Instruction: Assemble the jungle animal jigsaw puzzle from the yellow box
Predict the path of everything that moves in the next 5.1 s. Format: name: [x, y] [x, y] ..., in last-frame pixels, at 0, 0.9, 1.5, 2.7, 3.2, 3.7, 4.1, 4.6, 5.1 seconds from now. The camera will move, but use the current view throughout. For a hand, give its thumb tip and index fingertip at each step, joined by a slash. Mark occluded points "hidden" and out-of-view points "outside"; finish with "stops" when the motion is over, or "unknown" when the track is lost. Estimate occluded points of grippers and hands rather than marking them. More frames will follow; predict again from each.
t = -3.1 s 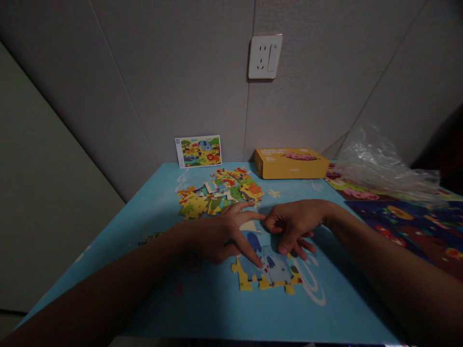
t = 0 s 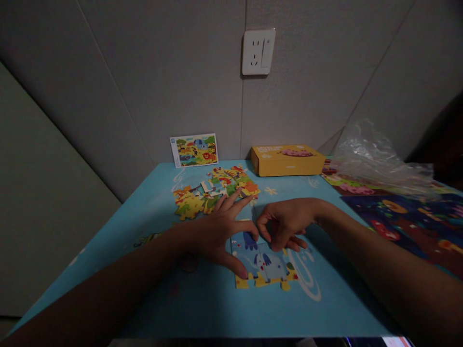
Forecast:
green and pale blue puzzle piece: hidden hidden hidden [217, 177] [216, 176] [210, 169] [204, 176] [230, 190] [246, 177]
left hand: [241, 285]/[256, 241] [242, 271]/[253, 242] [215, 193]/[211, 182] [213, 183]/[213, 175] [212, 178]/[209, 178] [207, 172]/[203, 172] [207, 180]/[204, 169] [226, 192]/[224, 180] [208, 189]/[205, 178]
right hand: [272, 259]/[272, 243] [272, 258]/[271, 249] [246, 222]/[254, 222] [246, 220]/[252, 220] [242, 203]/[249, 206] [243, 197]/[243, 193] [243, 198]/[242, 194] [239, 200]/[250, 206] [249, 186]/[255, 194]

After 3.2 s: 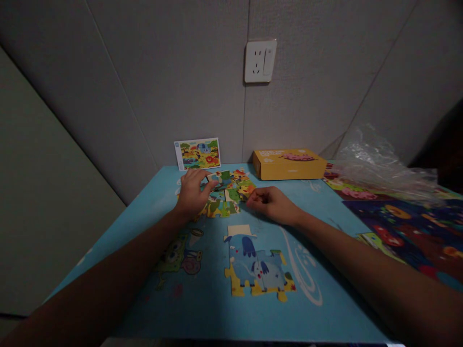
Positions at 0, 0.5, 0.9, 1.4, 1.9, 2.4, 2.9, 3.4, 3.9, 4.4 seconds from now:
green and pale blue puzzle piece: [219, 179] [213, 173] [207, 179] [233, 193] [248, 181] [244, 185] hidden hidden hidden hidden
left hand: [215, 181]/[212, 181] [210, 176]/[206, 176] [210, 183]/[207, 172] [229, 196]/[227, 183] [211, 192]/[208, 181] [206, 180]/[203, 182] [218, 183]/[221, 180] [215, 194]/[211, 178] [209, 192]/[208, 182] [211, 193]/[203, 184]
right hand: [245, 207]/[251, 209] [245, 200]/[245, 197] [245, 201]/[245, 198] [241, 203]/[252, 209] [251, 189]/[257, 198] [251, 185]/[251, 192] [246, 202]/[236, 181] [250, 201]/[241, 178] [252, 196]/[243, 186] [250, 195]/[242, 188]

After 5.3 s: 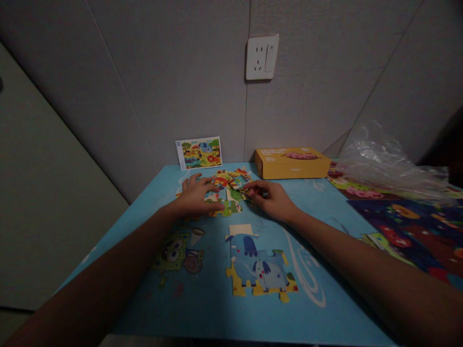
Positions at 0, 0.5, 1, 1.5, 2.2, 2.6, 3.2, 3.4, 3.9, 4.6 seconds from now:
orange lion puzzle piece: hidden hidden hidden [221, 182] [221, 182] [221, 182] [221, 182] [221, 182] [220, 184] [205, 182]
left hand: [224, 210]/[219, 194] [223, 208]/[218, 197] [207, 207]/[211, 187] unknown

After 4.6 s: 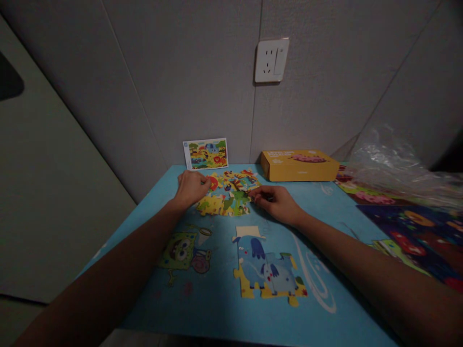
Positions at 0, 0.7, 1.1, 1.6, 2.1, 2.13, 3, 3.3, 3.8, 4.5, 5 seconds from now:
teal and cream puzzle piece: hidden hidden hidden hidden hidden hidden hidden hidden [248, 194] [247, 198] [219, 189]
left hand: [210, 181]/[208, 187] [231, 206]/[235, 186] [232, 208]/[235, 191] [232, 208]/[237, 188] [232, 204]/[241, 186] [232, 205]/[242, 187] [230, 207]/[244, 191] [230, 209]/[245, 194] [216, 182]/[221, 182] [236, 218]/[249, 196] [215, 179]/[215, 185]
right hand: [257, 201]/[249, 198] [253, 199]/[248, 193] [251, 199]/[246, 191] [252, 200]/[244, 185] [254, 190]/[253, 196] [255, 189]/[253, 195] [259, 185]/[264, 200] [256, 190]/[261, 199] [259, 192]/[258, 197] [258, 197]/[253, 184] [255, 198]/[251, 184]

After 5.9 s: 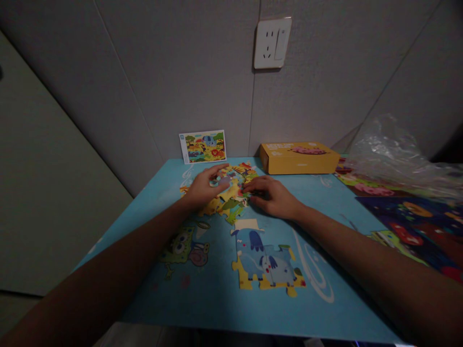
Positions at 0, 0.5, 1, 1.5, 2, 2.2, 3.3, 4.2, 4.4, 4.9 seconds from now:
cream, pink and blue puzzle piece: [233, 192] [233, 192] [233, 192] [243, 196] [246, 199] [249, 199] [270, 200] [271, 229] stops
left hand: [229, 185]/[228, 165] [208, 180]/[210, 174] [227, 199]/[225, 186] [234, 202]/[234, 181] [233, 220]/[240, 186] [233, 222]/[241, 196] [248, 268]/[265, 238] [247, 265]/[262, 248] [248, 265]/[261, 247] [251, 268]/[256, 239]
right hand: [253, 198]/[243, 193] [254, 196]/[244, 192] [255, 194]/[245, 189] [249, 189]/[245, 176] [252, 197]/[243, 180] [256, 199]/[243, 179] [272, 204]/[270, 198] [275, 232]/[285, 231] stops

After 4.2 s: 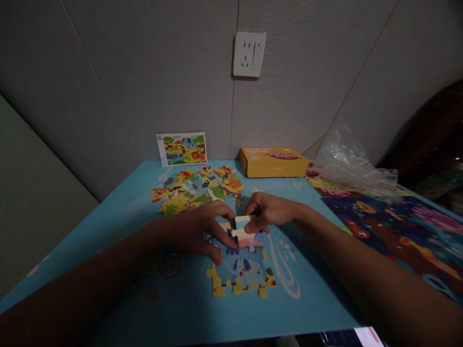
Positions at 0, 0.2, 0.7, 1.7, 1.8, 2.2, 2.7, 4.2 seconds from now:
cream, pink and blue puzzle piece: [245, 232] [246, 233] [246, 234] [246, 235] [245, 235] [244, 243] [209, 228] [207, 239]
left hand: [221, 271]/[237, 252] [222, 271]/[236, 251] [224, 273]/[231, 243] [220, 260]/[226, 242] [221, 259]/[226, 242] [227, 235]/[228, 234] [214, 213]/[223, 213] [207, 232]/[210, 228]
right hand: [250, 235]/[259, 233] [250, 235]/[259, 233] [248, 236]/[262, 231] [248, 241]/[251, 222] [247, 245]/[246, 220] [239, 237]/[246, 225] [227, 226]/[231, 218] [229, 228]/[228, 225]

